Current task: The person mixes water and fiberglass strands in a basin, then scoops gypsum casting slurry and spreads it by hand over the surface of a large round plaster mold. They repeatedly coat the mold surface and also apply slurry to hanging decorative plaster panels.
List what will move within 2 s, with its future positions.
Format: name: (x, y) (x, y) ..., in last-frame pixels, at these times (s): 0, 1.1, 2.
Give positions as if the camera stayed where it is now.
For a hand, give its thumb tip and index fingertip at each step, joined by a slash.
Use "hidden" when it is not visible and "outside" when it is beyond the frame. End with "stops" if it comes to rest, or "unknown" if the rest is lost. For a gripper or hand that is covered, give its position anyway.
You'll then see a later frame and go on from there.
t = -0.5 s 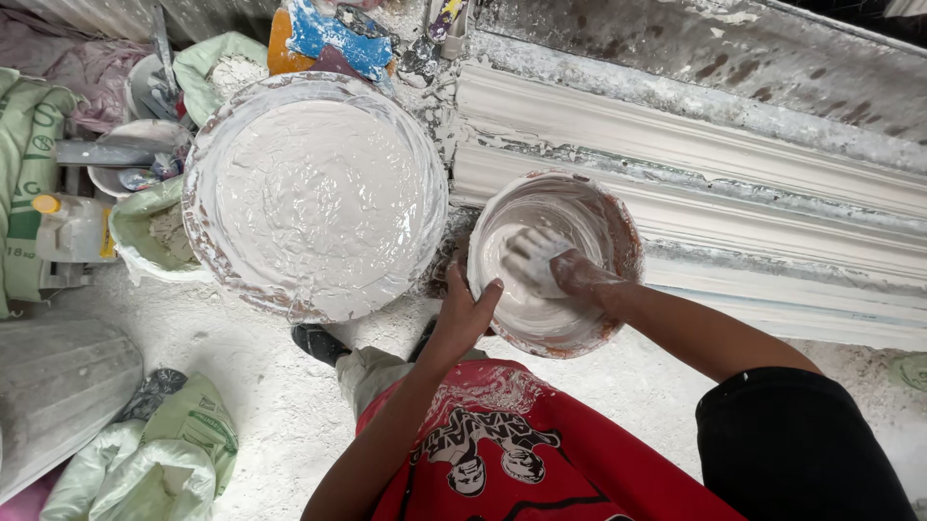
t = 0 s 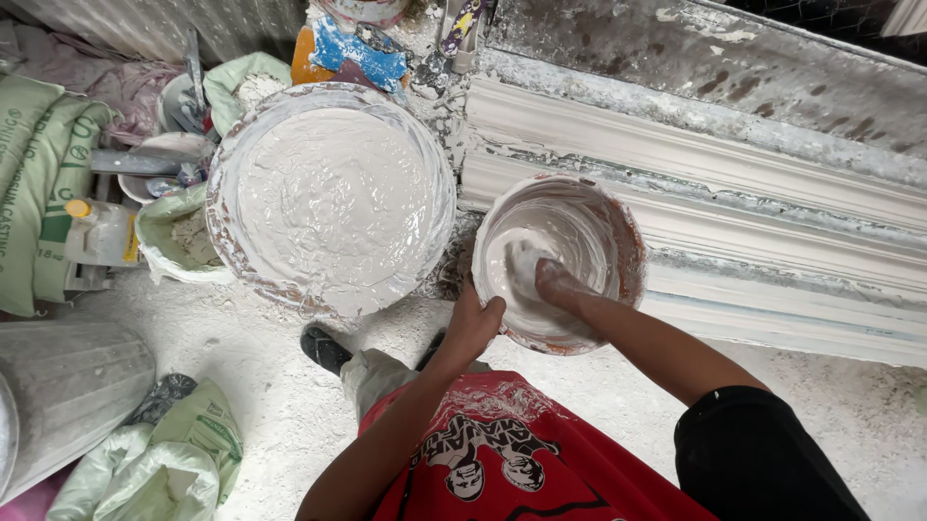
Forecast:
small plaster-coated brown basin: (558, 265) (544, 276) (524, 258)
left hand: (497, 299)/(487, 263) (473, 299)/(461, 263) (453, 295)/(438, 253)
right hand: (511, 274)/(506, 252) (509, 266)/(506, 259) (498, 229)/(495, 227)

